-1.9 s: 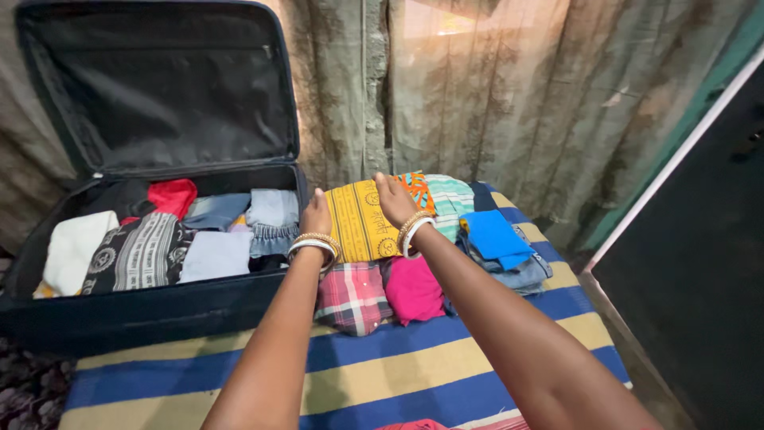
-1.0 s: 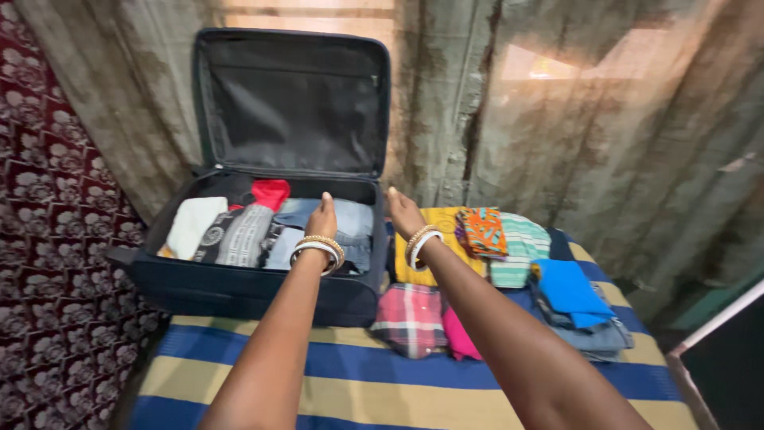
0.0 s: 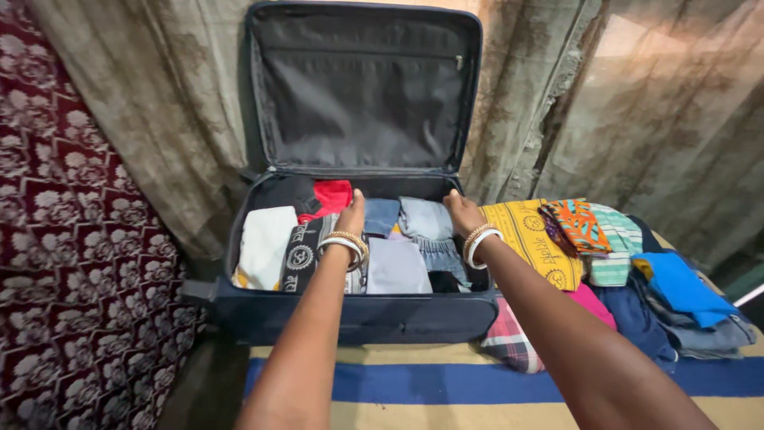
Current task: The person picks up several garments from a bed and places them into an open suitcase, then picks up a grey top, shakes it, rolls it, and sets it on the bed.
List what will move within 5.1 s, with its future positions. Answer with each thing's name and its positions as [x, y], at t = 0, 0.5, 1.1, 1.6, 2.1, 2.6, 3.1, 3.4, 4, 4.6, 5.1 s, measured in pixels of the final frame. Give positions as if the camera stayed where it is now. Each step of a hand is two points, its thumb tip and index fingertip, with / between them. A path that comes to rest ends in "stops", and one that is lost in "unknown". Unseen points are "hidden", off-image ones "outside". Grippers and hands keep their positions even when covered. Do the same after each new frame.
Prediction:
faded denim shorts with elastic waistband: [441, 258] [441, 258] [430, 250] [435, 248] [430, 238] [427, 204] [442, 171] [428, 152] [441, 183] [593, 220] [677, 329]
left hand: [357, 188]/[357, 210] [404, 209]/[406, 220] [427, 254]/[417, 239] [424, 262]/[426, 240] [423, 254]/[410, 220] [435, 238]/[411, 210] [443, 216]/[426, 196] [396, 179]/[400, 186] [393, 169]/[404, 167] [506, 216]/[494, 189] [612, 233]/[574, 190]
right hand: [452, 189]/[445, 199] [456, 213]/[450, 224] [426, 269]/[436, 245] [429, 270]/[447, 250] [430, 253]/[441, 228] [434, 199]/[446, 163] [426, 133]/[444, 107] [441, 126]/[457, 117] [464, 171]/[448, 174] [582, 183]/[578, 190] [607, 216]/[605, 201]

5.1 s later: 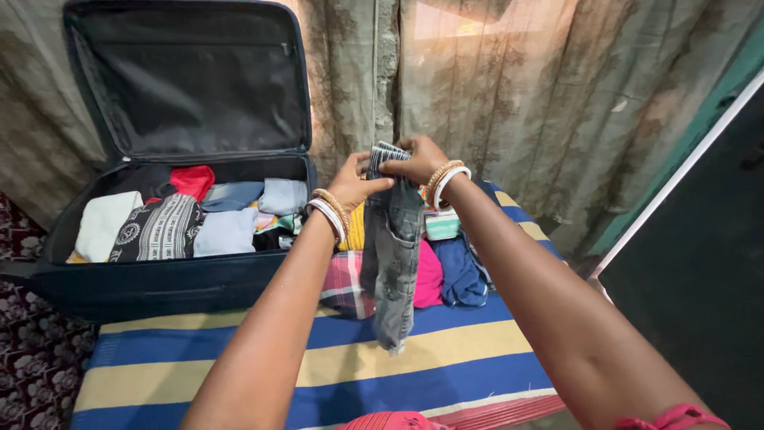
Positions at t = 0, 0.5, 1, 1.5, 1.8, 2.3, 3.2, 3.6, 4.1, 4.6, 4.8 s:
faded denim shorts with elastic waistband: [393, 245] [374, 209] [363, 201] [374, 205] [366, 190] [375, 216] [370, 224] [366, 221] [363, 224] [358, 230] [352, 227]
left hand: [390, 182]/[374, 152] [378, 161]/[357, 116] [343, 143]/[346, 137] [336, 119]/[318, 128] [328, 131]/[299, 141] [343, 118]/[337, 125] [320, 165]/[300, 136] [347, 176]/[337, 172] [359, 176]/[347, 163] [351, 158]/[342, 165] [332, 154]/[331, 157]
right hand: [386, 169]/[394, 158] [379, 144]/[370, 132] [374, 140]/[381, 121] [364, 132]/[374, 123] [369, 136]/[368, 124] [360, 113]/[371, 99] [391, 151]/[383, 128] [388, 143]/[375, 124] [387, 162]/[383, 145] [356, 156]/[364, 137] [348, 160]/[349, 141]

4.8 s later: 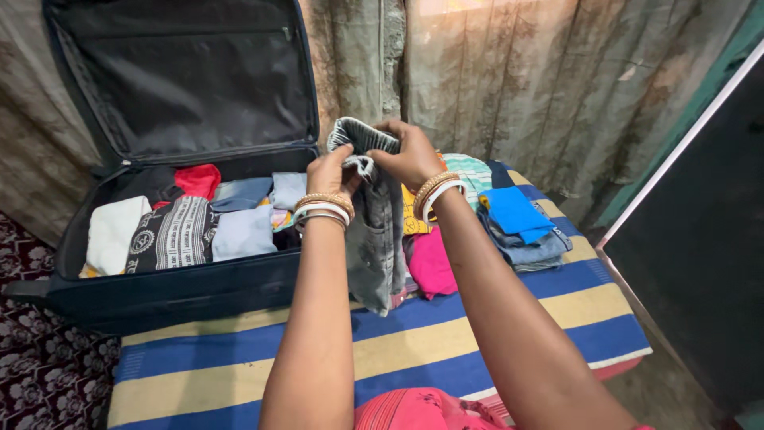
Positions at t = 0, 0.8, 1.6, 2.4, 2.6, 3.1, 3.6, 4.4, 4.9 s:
faded denim shorts with elastic waistband: [374, 221] [379, 211] [363, 206] [364, 223] [366, 222] [363, 211] [358, 207] [370, 195] [361, 202]
left hand: [348, 146]/[347, 150] [357, 146]/[338, 143] [363, 148]/[352, 132] [325, 144]/[325, 148] [312, 168]/[331, 178] [316, 163]/[325, 161] [307, 146]/[289, 145] [361, 167]/[357, 152] [311, 144]/[336, 149]
right hand: [369, 153]/[368, 133] [387, 138]/[399, 117] [387, 152]/[393, 147] [372, 166]/[366, 177] [382, 151]/[373, 162] [383, 178]/[382, 158] [385, 187]/[375, 130] [344, 113]/[346, 125] [359, 195]/[352, 161]

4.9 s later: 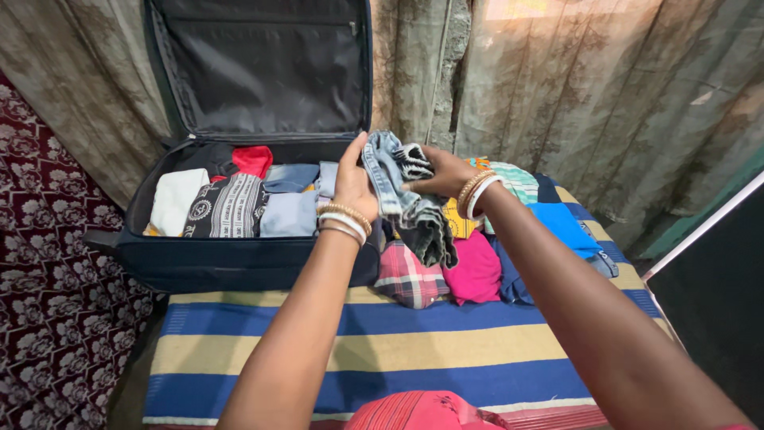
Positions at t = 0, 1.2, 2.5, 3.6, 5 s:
faded denim shorts with elastic waistband: [406, 197] [396, 175] [428, 160] [451, 160] [509, 230]
left hand: [366, 135]/[389, 142] [383, 142]/[391, 146] [381, 147]/[403, 159] [415, 138]/[417, 140] [458, 241]/[450, 237]
right hand: [405, 190]/[401, 156] [378, 183]/[375, 149] [449, 140]/[431, 144] [456, 137]/[474, 131] [500, 239]/[505, 237]

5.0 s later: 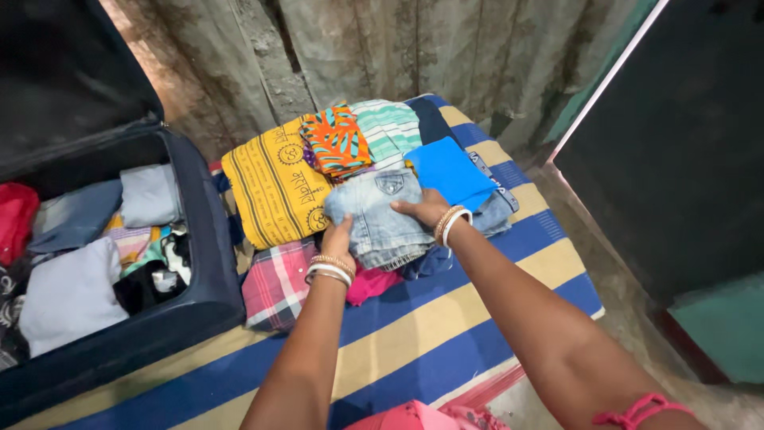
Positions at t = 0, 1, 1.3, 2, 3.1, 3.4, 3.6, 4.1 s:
faded denim shorts with elastic waistband: [382, 217] [376, 213] [373, 213] [369, 236] stops
left hand: [349, 214]/[342, 207] [394, 258]/[354, 193] [392, 258]/[353, 196] [350, 198]/[321, 168] [180, 144]/[155, 144] [108, 171]/[91, 169] [44, 181]/[38, 180] [11, 202]/[27, 199]
right hand: [391, 204]/[400, 193] [375, 229]/[372, 196] [373, 230]/[371, 199] [354, 180]/[364, 150] [203, 132]/[219, 114] [144, 152]/[165, 135] [97, 164]/[123, 150] [65, 196]/[99, 179]

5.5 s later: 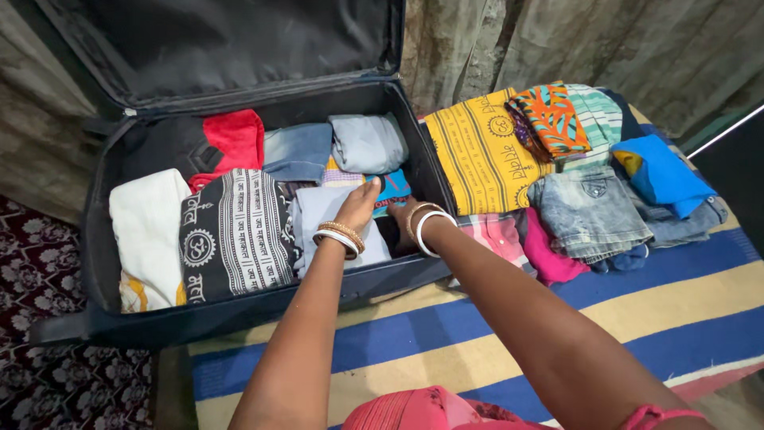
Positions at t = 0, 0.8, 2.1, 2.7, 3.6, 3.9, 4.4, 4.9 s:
black and mint green patterned garment: [392, 227] [397, 195] [487, 105] [616, 200] [611, 138] [584, 185] [568, 188] [558, 166]
left hand: [377, 180]/[379, 182] [354, 172]/[360, 171] [408, 62]/[431, 58] [608, 68]/[561, 49] [562, 48]/[557, 24] [541, 58]/[544, 32] [597, 34]/[506, 25] [498, 22]/[474, 37]
right hand: [400, 255]/[390, 212] [408, 188]/[409, 162] [516, 141]/[521, 87] [613, 82]/[586, 48] [605, 53]/[589, 47] [624, 67]/[577, 45] [535, 71]/[522, 59] [632, 12]/[599, 16]

